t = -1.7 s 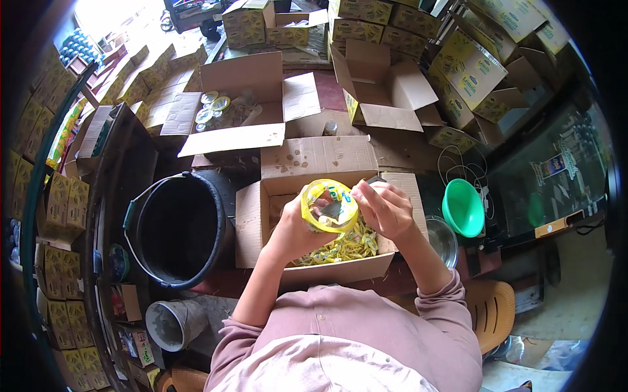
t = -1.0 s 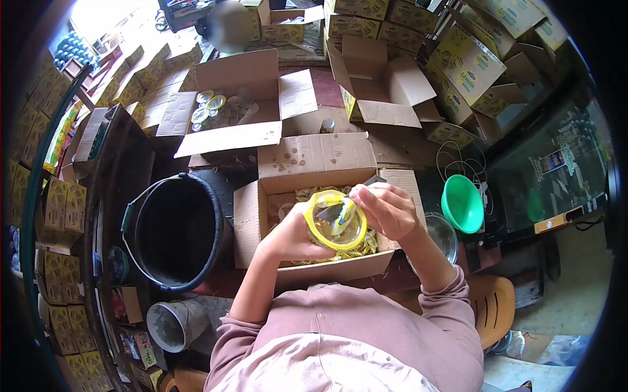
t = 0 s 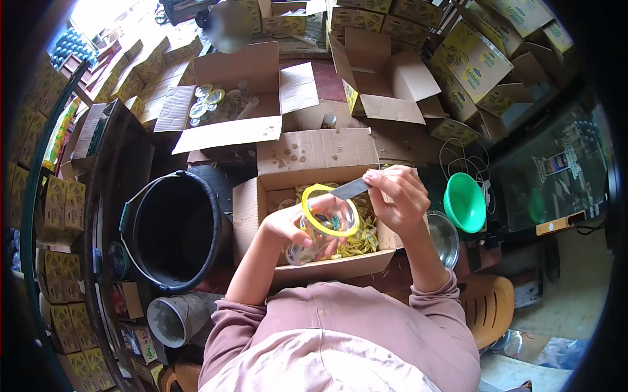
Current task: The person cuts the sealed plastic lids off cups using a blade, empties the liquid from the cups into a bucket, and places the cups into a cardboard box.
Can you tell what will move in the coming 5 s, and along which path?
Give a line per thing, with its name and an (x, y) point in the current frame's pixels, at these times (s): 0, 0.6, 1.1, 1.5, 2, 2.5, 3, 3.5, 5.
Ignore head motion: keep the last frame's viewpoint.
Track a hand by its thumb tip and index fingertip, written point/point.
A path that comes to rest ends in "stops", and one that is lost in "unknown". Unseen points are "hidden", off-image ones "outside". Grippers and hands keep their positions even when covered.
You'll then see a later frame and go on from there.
clear plastic cup with yellow rim: (322, 223) (326, 205) (302, 201) (305, 207) (317, 213) (317, 212) (316, 211) (321, 217) (325, 232)
flat metal blade: (350, 189) (343, 204) (359, 192) (368, 194) (362, 202) (357, 200) (353, 197) (355, 201) (357, 207)
yellow printed plastic film lid: (327, 221) (332, 206) (338, 197) hidden hidden hidden hidden hidden hidden
left hand: (307, 249)/(344, 220) (326, 226)/(332, 187) (304, 220)/(300, 184) (318, 223)/(299, 180) (336, 231)/(305, 187) (335, 235)/(310, 181) (334, 233)/(310, 179) (338, 242)/(321, 189) (333, 264)/(323, 200)
right hand: (370, 180)/(370, 175) (344, 211)/(340, 204) (369, 202)/(369, 197) (373, 207)/(377, 193) (363, 215)/(369, 205) (360, 217)/(366, 208) (355, 214)/(360, 204) (357, 215)/(362, 206) (361, 224)/(366, 216)

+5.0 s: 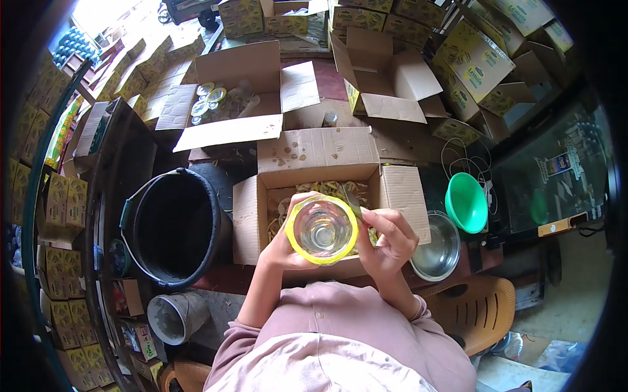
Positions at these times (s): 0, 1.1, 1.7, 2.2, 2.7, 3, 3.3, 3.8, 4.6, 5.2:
clear plastic cup with yellow rim: (322, 229) (320, 222) (319, 216) (319, 216) (325, 221) (326, 220) (322, 219) (326, 220) (321, 212) (320, 211)
left hand: (329, 262)/(320, 197) (340, 249)/(324, 189) (337, 245)/(320, 190) (337, 246)/(318, 190) (339, 254)/(327, 195) (337, 250)/(330, 197) (332, 247)/(326, 196) (335, 251)/(330, 198) (341, 241)/(325, 190) (341, 237)/(324, 189)

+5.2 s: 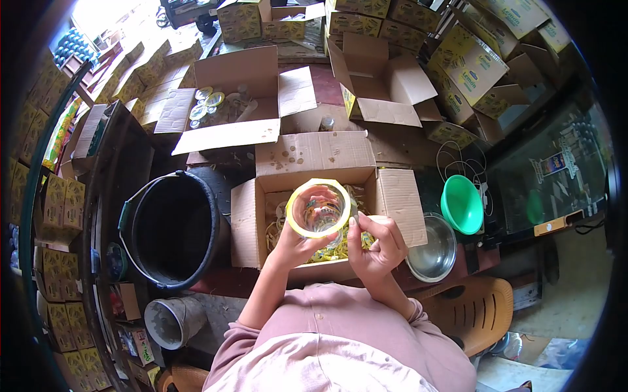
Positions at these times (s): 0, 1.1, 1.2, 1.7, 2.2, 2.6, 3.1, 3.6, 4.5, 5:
clear plastic cup with yellow rim: (319, 211) (327, 217) (325, 215) (325, 216) (327, 221) (329, 214) (327, 217) (333, 226) (327, 224) (328, 222)
flat metal blade: (353, 207) (353, 191) (356, 192) (358, 201) (354, 200) (355, 195) (356, 202) (360, 202) (365, 203) (363, 212)
left hand: (340, 236)/(323, 189) (339, 245)/(333, 198) (337, 244)/(331, 197) (331, 244)/(331, 201) (331, 248)/(334, 206) (337, 240)/(331, 195) (344, 240)/(325, 197) (347, 248)/(334, 202) (341, 253)/(332, 200) (344, 248)/(329, 197)
right hand: (354, 222)/(360, 217) (358, 209)/(361, 201) (360, 210)/(364, 201) (360, 216)/(365, 209) (360, 217)/(362, 207) (362, 214)/(364, 206) (360, 219)/(364, 213) (364, 220)/(368, 213) (364, 221)/(370, 215) (361, 230)/(367, 225)

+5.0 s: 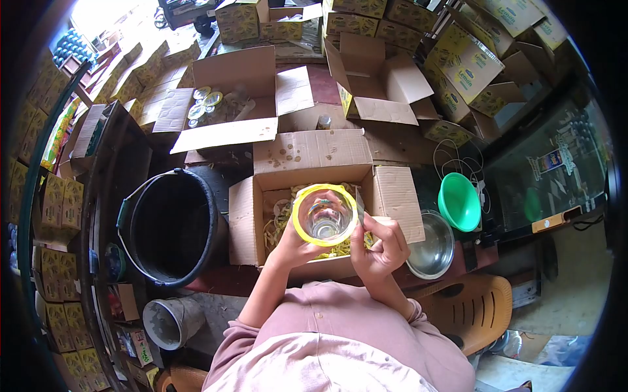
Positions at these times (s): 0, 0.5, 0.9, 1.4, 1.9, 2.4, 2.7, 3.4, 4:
flat metal blade: (360, 205) (365, 199) (360, 203) (364, 197) (359, 206) (360, 202) (359, 196) (358, 198) (359, 191)
right hand: (359, 222)/(364, 217) (362, 218)/(369, 212) (359, 220)/(365, 214) (361, 217)/(368, 211) (357, 225)/(364, 221) (360, 222)/(366, 214) (361, 218)/(367, 210) (359, 217)/(364, 209) (359, 212)/(364, 203)

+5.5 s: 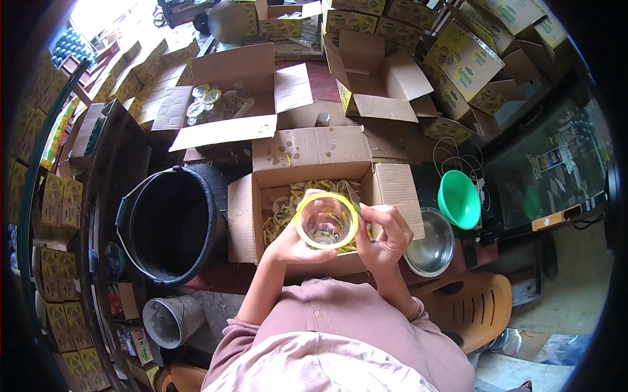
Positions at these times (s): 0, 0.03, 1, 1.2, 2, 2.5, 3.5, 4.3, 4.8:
left hand: (336, 255)/(334, 199) (338, 253)/(332, 196) (341, 249)/(326, 194) (341, 252)/(327, 194) (337, 254)/(334, 198) (338, 254)/(338, 200) (337, 244)/(329, 187) (336, 254)/(338, 202) (339, 262)/(340, 201)

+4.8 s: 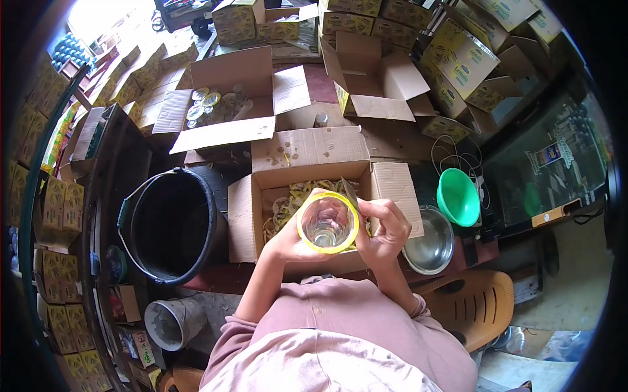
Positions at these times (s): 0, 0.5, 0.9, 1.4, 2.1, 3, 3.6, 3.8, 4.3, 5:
clear plastic cup with yellow rim: (328, 222) (325, 208) (326, 212) (327, 215) (324, 213) (321, 213) (321, 213) (321, 213) (324, 219) (253, 221)
flat metal blade: (350, 192) (358, 196) (361, 196) (362, 197) (360, 201) (356, 199) (359, 204) (354, 204) (348, 197) hidden
left hand: (336, 257)/(336, 197) (336, 239)/(327, 188) (333, 244)/(331, 194) (332, 244)/(335, 197) (331, 246)/(326, 190) (325, 243)/(327, 196) (322, 242)/(328, 199) (322, 242)/(327, 200) (323, 242)/(331, 206) (258, 237)/(257, 204)
right hand: (355, 215)/(360, 204) (357, 214)/(363, 209) (361, 215)/(368, 209) (360, 217)/(367, 211) (360, 219)/(365, 212) (357, 217)/(362, 209) (361, 218)/(366, 214) (356, 220)/(361, 216) (353, 212)/(355, 204) (330, 192)/(323, 175)

